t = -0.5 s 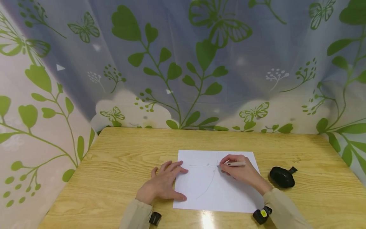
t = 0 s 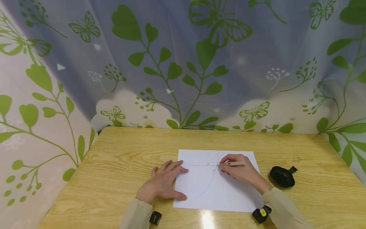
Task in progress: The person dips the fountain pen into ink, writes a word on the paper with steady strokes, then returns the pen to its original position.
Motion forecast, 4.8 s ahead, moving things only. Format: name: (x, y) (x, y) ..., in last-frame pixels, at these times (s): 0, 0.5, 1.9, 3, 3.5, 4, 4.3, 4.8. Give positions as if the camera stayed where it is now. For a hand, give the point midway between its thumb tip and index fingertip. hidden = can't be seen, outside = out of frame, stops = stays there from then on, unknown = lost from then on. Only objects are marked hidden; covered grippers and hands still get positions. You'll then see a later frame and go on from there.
pale pink fountain pen: (232, 164) (232, 164) (236, 170) (242, 178) (245, 182) (248, 184) (250, 187) (254, 191)
right hand: (218, 162) (219, 164) (221, 169) (226, 176) (229, 179) (230, 182) (232, 184) (235, 187)

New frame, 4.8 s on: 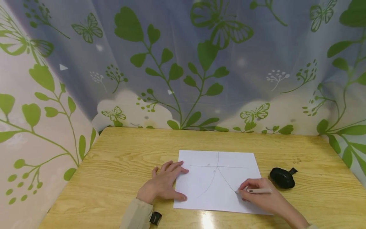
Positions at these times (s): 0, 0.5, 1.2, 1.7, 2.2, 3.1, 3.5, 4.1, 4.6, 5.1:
pale pink fountain pen: (254, 191) (257, 194) (261, 197) (262, 195) (264, 189) (261, 178) (265, 183) (282, 183) (304, 180) (303, 180)
right hand: (236, 188) (239, 191) (241, 194) (242, 190) (245, 181) (254, 168) (258, 169) (274, 175) (295, 172) (296, 172)

